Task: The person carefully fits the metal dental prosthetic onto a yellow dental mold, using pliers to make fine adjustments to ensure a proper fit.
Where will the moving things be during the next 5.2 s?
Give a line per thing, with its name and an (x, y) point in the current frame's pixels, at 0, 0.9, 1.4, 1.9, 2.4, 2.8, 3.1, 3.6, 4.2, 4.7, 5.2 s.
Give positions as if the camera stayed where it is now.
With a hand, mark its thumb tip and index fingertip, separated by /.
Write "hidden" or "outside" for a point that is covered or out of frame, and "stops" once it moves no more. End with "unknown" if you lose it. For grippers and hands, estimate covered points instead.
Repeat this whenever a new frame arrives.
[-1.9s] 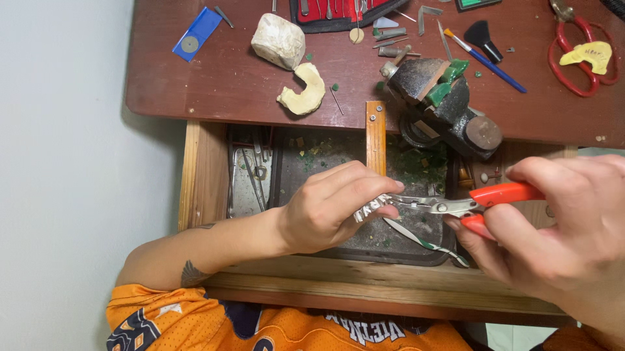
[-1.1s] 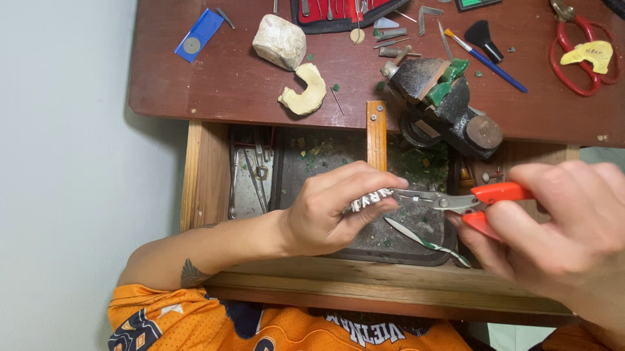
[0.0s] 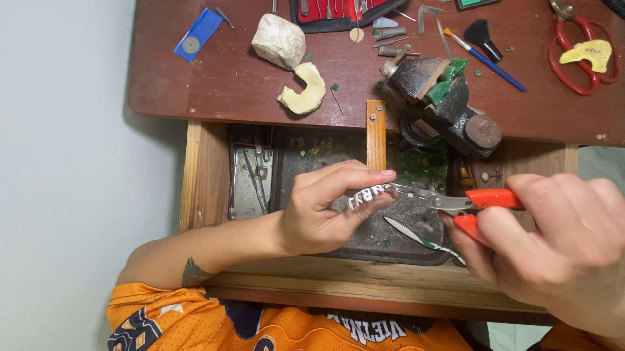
silver metal dental prosthetic: (368, 195) (363, 193) (361, 202) (387, 177) (380, 177) (381, 180) (379, 181) (381, 181) (382, 198) (379, 199) (378, 208)
orange-handled pliers: (466, 204) (474, 200) (457, 199) (470, 192) (463, 195) (462, 196) (461, 197) (463, 195) (467, 195) (468, 200) (464, 204)
left hand: (387, 200)/(387, 178) (378, 213)/(370, 183) (381, 221)/(368, 190) (380, 187)/(390, 180) (381, 184)/(387, 179) (379, 185)/(384, 186) (378, 187)/(383, 190) (381, 188)/(386, 187) (385, 206)/(392, 200) (385, 205)/(392, 192) (384, 211)/(397, 202)
right hand: (452, 224)/(511, 234) (459, 206)/(503, 216) (438, 213)/(490, 221) (457, 207)/(514, 218) (452, 214)/(510, 223) (452, 212)/(506, 223) (448, 211)/(501, 226) (450, 207)/(505, 221) (459, 209)/(507, 210) (462, 213)/(503, 205) (461, 219)/(508, 215)

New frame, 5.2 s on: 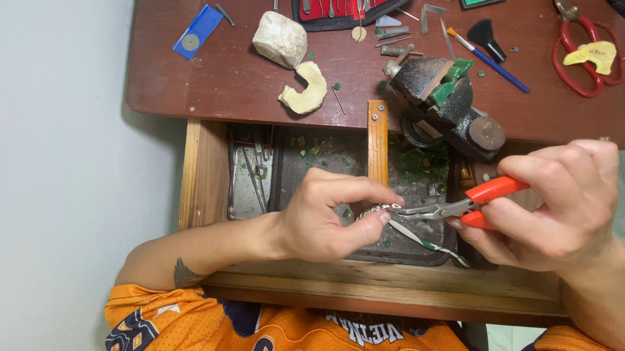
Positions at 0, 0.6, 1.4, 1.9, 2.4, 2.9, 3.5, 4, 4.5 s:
silver metal dental prosthetic: (380, 209) (381, 210) (382, 216) (390, 214) (393, 217) (393, 213) (389, 213) (394, 204) (394, 189)
orange-handled pliers: (467, 206) (467, 209) (466, 209) (466, 208) (470, 206) (467, 210) (460, 213) (469, 204) (550, 70)
left hand: (386, 212)/(399, 203) (389, 214)/(398, 206) (390, 218)/(399, 210) (394, 222)/(405, 212) (398, 227)/(411, 213) (396, 223)/(406, 208) (392, 220)/(400, 212) (395, 214)/(407, 198) (395, 220)/(400, 169)
right hand: (463, 221)/(511, 218) (468, 225)/(517, 222) (461, 223)/(505, 220) (464, 226)/(504, 216) (465, 225)/(510, 217) (463, 225)/(509, 222) (456, 229)/(495, 223) (468, 214)/(509, 213) (540, 85)/(570, 88)

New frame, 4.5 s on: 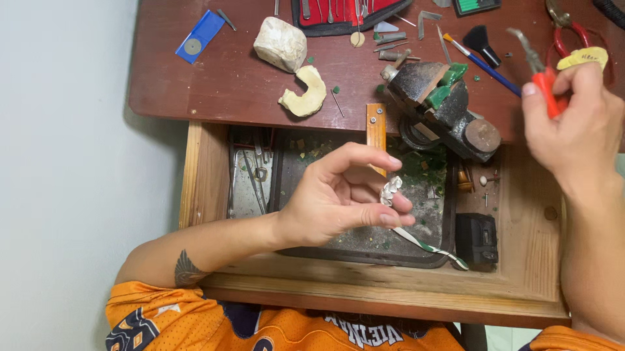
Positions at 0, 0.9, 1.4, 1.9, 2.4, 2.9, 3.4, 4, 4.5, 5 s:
silver metal dental prosthetic: (391, 190) (392, 183) (392, 179) (399, 184) (388, 177) (392, 193) (395, 214) (393, 238) (394, 221) (402, 211)
orange-handled pliers: (540, 74) (500, 77) stops
yellow dental mold: (584, 59) (583, 59) (521, 124) (412, 185) (400, 170) (415, 188) (412, 208) (407, 229) (407, 210) (417, 205)
left hand: (391, 221)/(396, 170) (383, 186)/(393, 162) (383, 181)/(399, 159) (389, 198)/(394, 172) (384, 202)/(377, 171) (387, 217)/(385, 168) (387, 229)/(396, 201) (388, 250)/(391, 233) (390, 235)/(390, 217) (390, 220)/(399, 199)
right hand: (534, 88)/(563, 91) (579, 74)/(581, 38) (528, 119)/(547, 107) (429, 197)/(423, 189) (410, 203)/(420, 179) (405, 219)/(420, 203) (413, 234)/(436, 215) (412, 250)/(419, 245) (402, 231)/(416, 218) (415, 244)/(437, 214)

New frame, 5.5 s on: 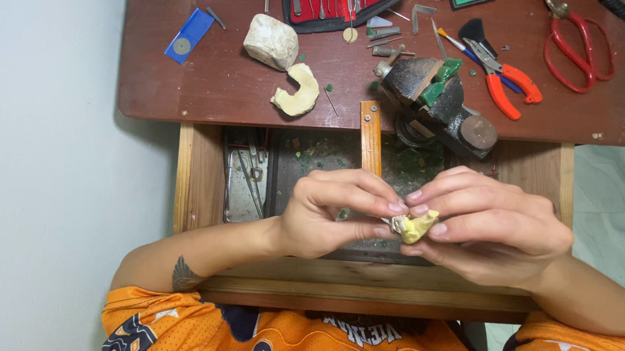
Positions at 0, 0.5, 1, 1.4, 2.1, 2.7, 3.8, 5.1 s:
silver metal dental prosthetic: (396, 224) (398, 235) (397, 231) (399, 222) (396, 229) (402, 240) (402, 240) (395, 241)
yellow dental mold: (416, 226) (414, 225) (409, 220) (413, 215) (404, 217) (404, 222) (408, 230) (402, 233)
left hand: (390, 239)/(395, 212) (390, 246)/(394, 230) (391, 247)/(388, 227) (388, 235)/(389, 215) (389, 234)/(381, 211) (384, 234)/(389, 220) (394, 246)/(391, 222) (378, 242)/(384, 232)
right hand: (403, 248)/(431, 231) (407, 250)/(426, 228) (410, 245)/(423, 219) (424, 246)/(430, 207) (424, 229)/(415, 203) (426, 230)/(413, 207) (415, 244)/(403, 211) (406, 254)/(406, 228)

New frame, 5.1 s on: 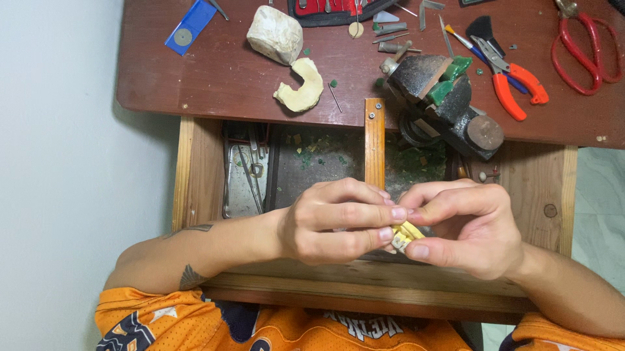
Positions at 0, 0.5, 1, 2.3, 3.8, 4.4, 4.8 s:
silver metal dental prosthetic: (399, 242) (399, 222) (390, 193) (390, 230) (401, 226) (410, 198) (411, 202)
yellow dental mold: (407, 233) (410, 214) (407, 193) (403, 230) (414, 222) (421, 199) (425, 209)
left hand: (382, 242)/(389, 233) (377, 226)/(392, 177) (383, 204)/(387, 169) (388, 234)/(391, 225) (386, 232)/(393, 224) (390, 206)/(395, 197) (390, 212)/(401, 201)
right hand: (410, 255)/(411, 228) (422, 241)/(421, 208) (411, 225)/(421, 181) (398, 255)/(416, 224) (403, 249)/(433, 204) (426, 228)/(430, 170) (420, 238)/(450, 186)

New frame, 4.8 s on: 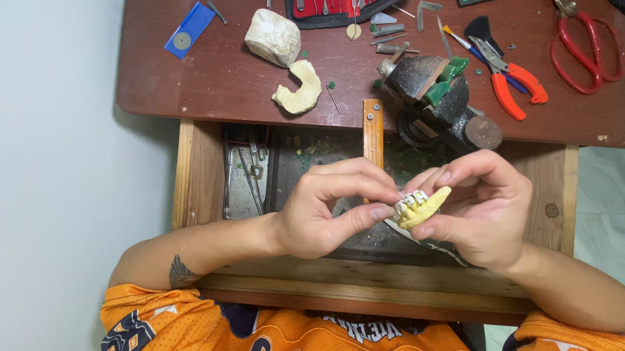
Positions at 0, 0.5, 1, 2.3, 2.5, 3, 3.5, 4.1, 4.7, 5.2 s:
silver metal dental prosthetic: (409, 202) (410, 228) (408, 217) (409, 231) (408, 230) (403, 224) (401, 214) (403, 220) (409, 233) (405, 236)
yellow dental mold: (423, 209) (425, 237) (411, 228) (403, 240) (402, 239) (399, 234) (404, 227) (403, 234) (403, 244) (397, 246)
left hand: (388, 212)/(399, 201) (395, 243)/(402, 219) (399, 245)/(400, 208) (391, 244)/(403, 214) (389, 245)/(404, 217) (387, 240)/(402, 213) (394, 255)/(394, 204) (400, 263)/(402, 206) (393, 254)/(399, 217) (381, 255)/(395, 223)
right hand: (419, 237)/(448, 185) (407, 266)/(452, 221) (420, 250)/(437, 209) (405, 248)/(418, 221) (402, 249)/(419, 222) (398, 246)/(414, 219) (408, 241)/(414, 200) (420, 248)/(420, 202) (415, 253)/(423, 216) (411, 249)/(414, 215)

